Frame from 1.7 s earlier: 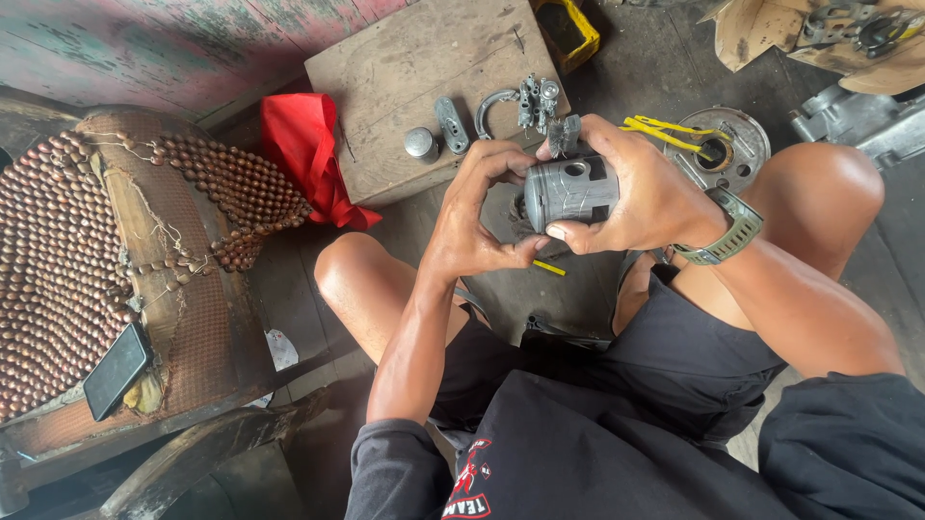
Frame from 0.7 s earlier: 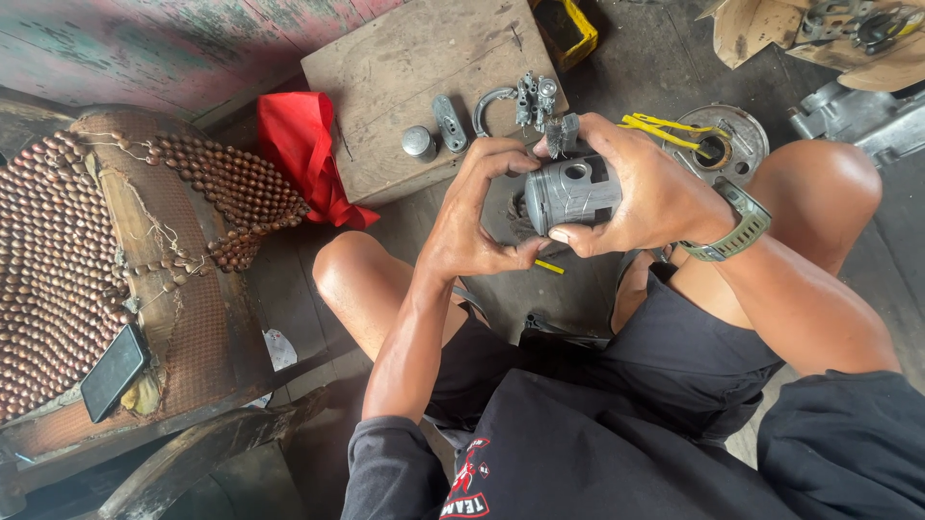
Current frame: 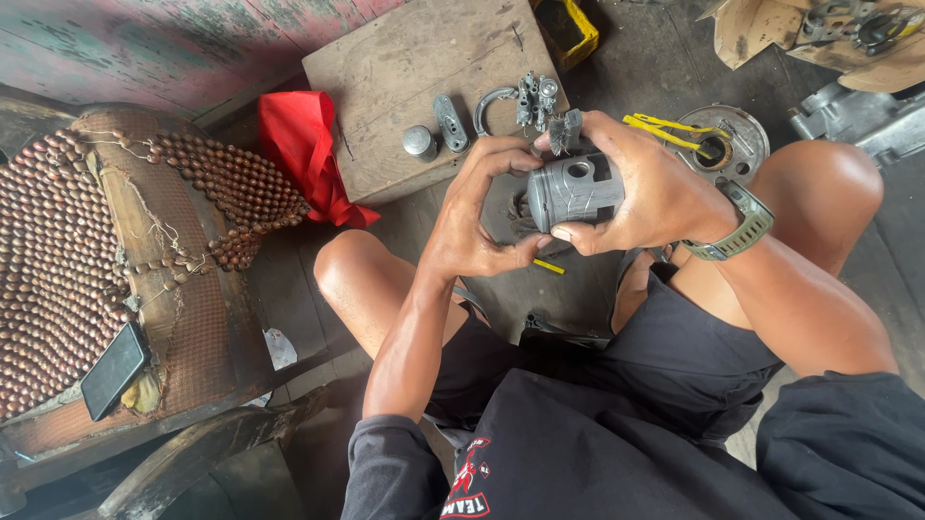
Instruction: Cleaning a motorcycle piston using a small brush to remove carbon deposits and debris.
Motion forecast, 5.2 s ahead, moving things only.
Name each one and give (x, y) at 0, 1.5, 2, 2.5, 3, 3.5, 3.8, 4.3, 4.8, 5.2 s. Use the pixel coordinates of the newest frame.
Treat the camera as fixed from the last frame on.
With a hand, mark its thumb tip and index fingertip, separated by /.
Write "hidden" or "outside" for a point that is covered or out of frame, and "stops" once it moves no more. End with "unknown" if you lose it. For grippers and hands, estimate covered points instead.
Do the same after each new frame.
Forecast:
silver motorcycle piston: (574, 192) (577, 176) (575, 184) (581, 189) (571, 179) (550, 172) (551, 175) (553, 180) (540, 151) (541, 148)
small black-handled brush: (567, 133) (569, 109) (561, 120) (560, 132) (593, 130) (581, 208) (581, 213) (569, 203) (606, 124) (612, 174)
left hand: (556, 238)/(537, 162) (564, 228)/(544, 136) (571, 227)/(554, 149) (572, 228)/(557, 162) (568, 211)/(544, 159) (558, 217)/(526, 157) (557, 221)/(528, 161) (553, 212)/(533, 166) (544, 191)/(504, 145) (544, 185)/(507, 143)
right hand: (560, 232)/(545, 131) (562, 161)/(548, 141) (550, 182)/(544, 148) (561, 175)/(545, 147) (567, 183)/(564, 135) (548, 212)/(547, 183) (543, 228)/(550, 189) (581, 210)/(548, 178) (615, 134)/(618, 113) (572, 156)/(600, 168)

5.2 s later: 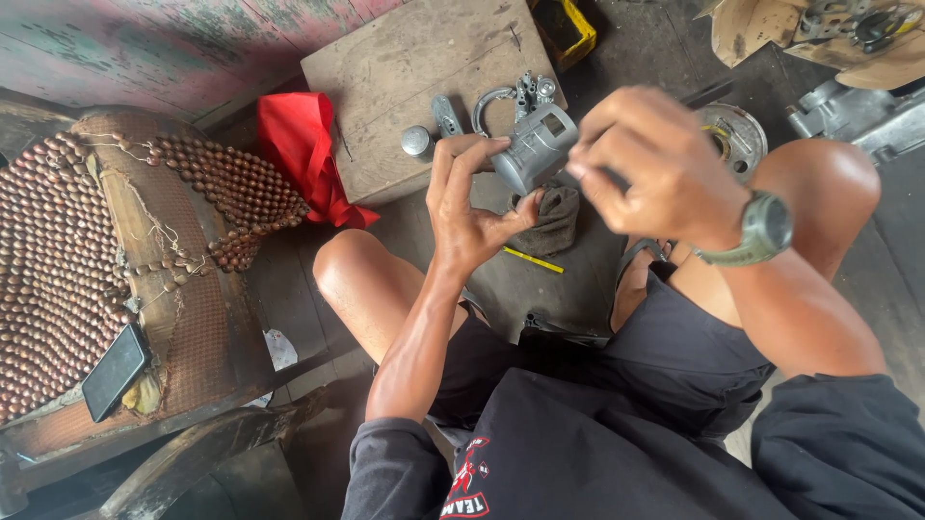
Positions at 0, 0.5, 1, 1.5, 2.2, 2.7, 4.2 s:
silver motorcycle piston: (536, 147) (530, 147) (533, 149) (534, 154) (522, 146) (529, 149) (517, 138)
small black-handled brush: (607, 173) (578, 146) (611, 165) (591, 189) (575, 141) (605, 174) (568, 183)
left hand: (540, 185)/(503, 143) (534, 185)/(497, 144) (538, 190)/(501, 146) (542, 189)/(507, 149) (528, 185)/(488, 145) (535, 190)/(493, 148) (527, 177)/(482, 138)
right hand: (567, 155)/(595, 167) (593, 133)/(616, 151) (578, 150)/(596, 158) (561, 171)/(576, 179) (592, 132)/(613, 149) (571, 151)/(589, 165) (545, 164)/(565, 179)

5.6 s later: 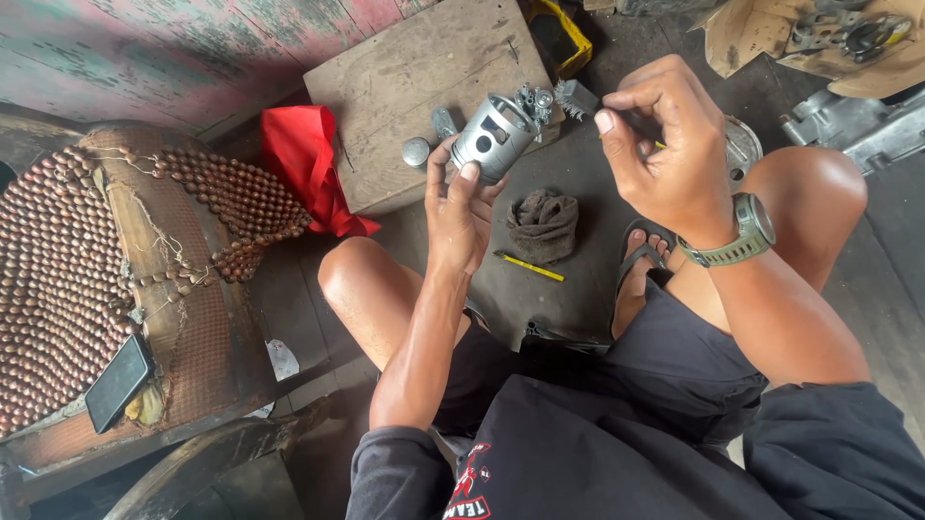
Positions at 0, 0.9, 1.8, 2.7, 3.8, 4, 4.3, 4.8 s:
small black-handled brush: (607, 113) (557, 177) (555, 156) (540, 160) (531, 165) (536, 158) (540, 154) (534, 166)
left hand: (470, 168)/(458, 145) (471, 166)/(481, 161) (473, 167)/(479, 144) (472, 174)/(471, 145) (470, 176)/(472, 143) (458, 175)/(461, 142) (464, 176)/(467, 143) (487, 181)/(475, 141)
right hand: (605, 109)/(615, 109) (537, 166)/(544, 172) (549, 147)/(565, 166) (548, 161)/(558, 178) (537, 167)/(544, 184) (548, 159)/(554, 175) (551, 154)/(557, 171) (543, 165)/(550, 181)

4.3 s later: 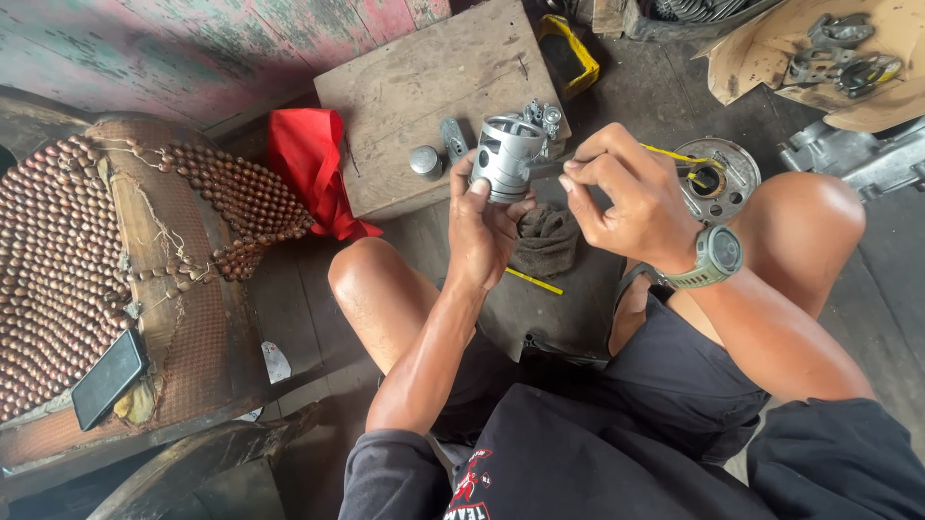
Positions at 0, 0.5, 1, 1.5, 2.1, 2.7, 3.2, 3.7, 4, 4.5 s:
silver motorcycle piston: (507, 159) (518, 162) (512, 160) (505, 164) (505, 166) (506, 167) (520, 170) stops
left hand: (478, 185)/(481, 153) (500, 190)/(489, 151) (499, 193)/(480, 144) (486, 191)/(481, 144) (477, 192)/(488, 152) (475, 191)/(490, 154) (490, 194)/(501, 154) (486, 193)/(500, 145) (481, 190)/(501, 147) (493, 183)/(507, 153)
right hand: (569, 167)/(575, 184) (561, 177)/(567, 193) (561, 174)/(568, 188) (574, 169)/(580, 180) (581, 165)/(589, 180) (581, 165)/(587, 180) (566, 184)/(574, 199) (586, 161)/(591, 174) (580, 171)/(586, 185) (574, 176)/(582, 187)

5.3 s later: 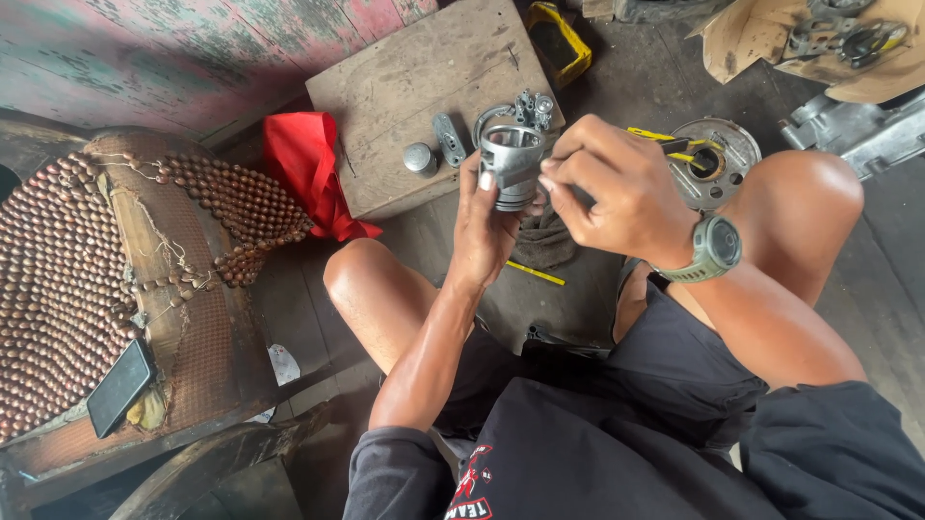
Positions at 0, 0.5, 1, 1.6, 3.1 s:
silver motorcycle piston: (510, 166) (486, 173) (479, 209) (498, 224) (509, 235)
small black-handled brush: (543, 173) (589, 134) (541, 207) (566, 204) (541, 233)
left hand: (481, 178)/(493, 150) (451, 175)/(513, 164) (444, 220)/(490, 201) (470, 229)/(512, 213) (480, 234)/(505, 234)
right hand: (551, 166)/(558, 184) (592, 138)/(602, 133) (548, 208)/(547, 205) (571, 203)/(577, 206) (539, 256)/(547, 259)

